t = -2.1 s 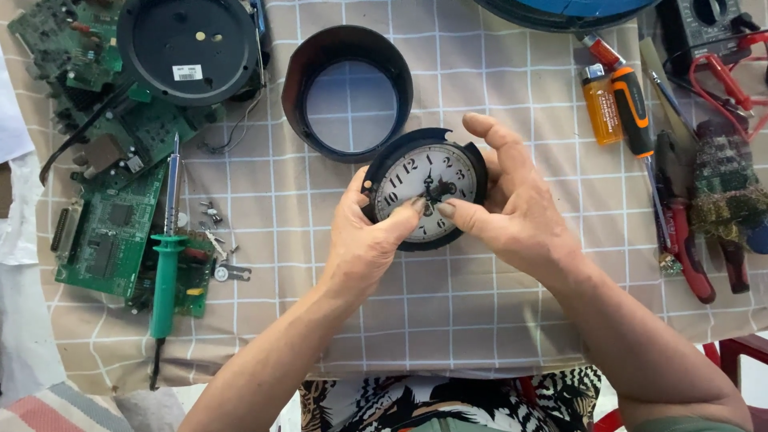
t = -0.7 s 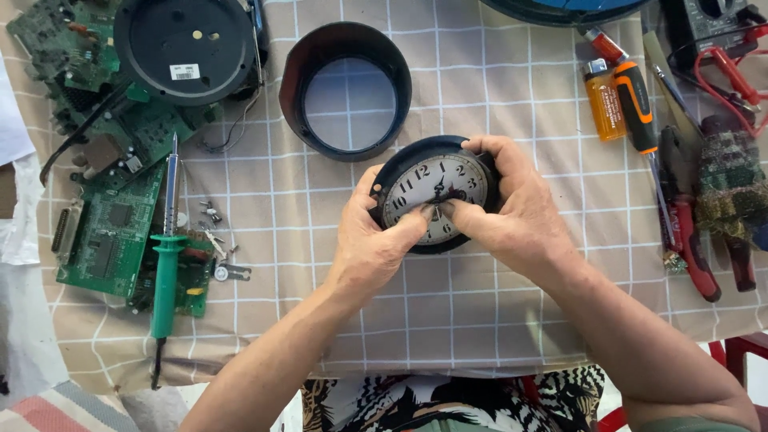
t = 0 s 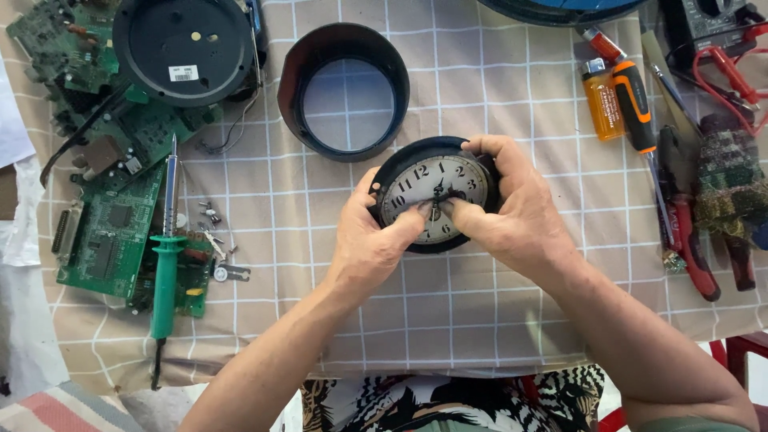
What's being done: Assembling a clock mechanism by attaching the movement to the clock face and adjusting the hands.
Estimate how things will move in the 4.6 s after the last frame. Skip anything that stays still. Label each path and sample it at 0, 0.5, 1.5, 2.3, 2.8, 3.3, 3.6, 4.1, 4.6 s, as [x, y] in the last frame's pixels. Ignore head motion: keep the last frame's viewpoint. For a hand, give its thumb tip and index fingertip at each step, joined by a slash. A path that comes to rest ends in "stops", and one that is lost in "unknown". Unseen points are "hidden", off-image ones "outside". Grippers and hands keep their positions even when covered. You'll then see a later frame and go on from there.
small black clock with white dial: [433, 196] [434, 196] [434, 191] [433, 192] [438, 191] [444, 113] [459, 114] [463, 127] [460, 117]
left hand: [425, 208]/[417, 175] [427, 212]/[417, 172] [423, 206]/[416, 165] [425, 208]/[419, 165] [430, 199]/[422, 165] [441, 126]/[427, 97] [453, 129]/[435, 99] [447, 139]/[429, 97] [445, 134]/[428, 89]
right hand: [451, 208]/[462, 152] [453, 212]/[462, 153] [452, 205]/[461, 151] [450, 204]/[459, 154] [455, 196]/[467, 140] [462, 116]/[483, 41] [471, 115]/[487, 44] [467, 127]/[480, 64] [460, 123]/[473, 64]

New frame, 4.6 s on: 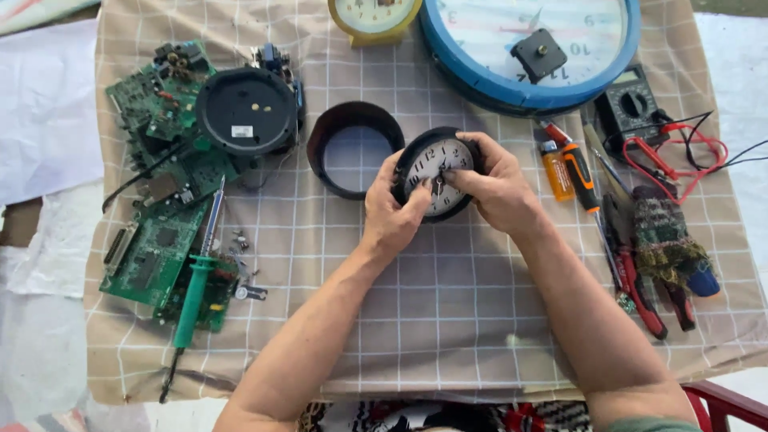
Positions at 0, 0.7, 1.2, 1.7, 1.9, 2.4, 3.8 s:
right hand: [437, 178]/[447, 139] [441, 179]/[448, 143] [443, 183]/[447, 151] [439, 184]/[443, 150] [441, 195]/[444, 148] [437, 192]/[444, 145] [436, 192]/[440, 156]

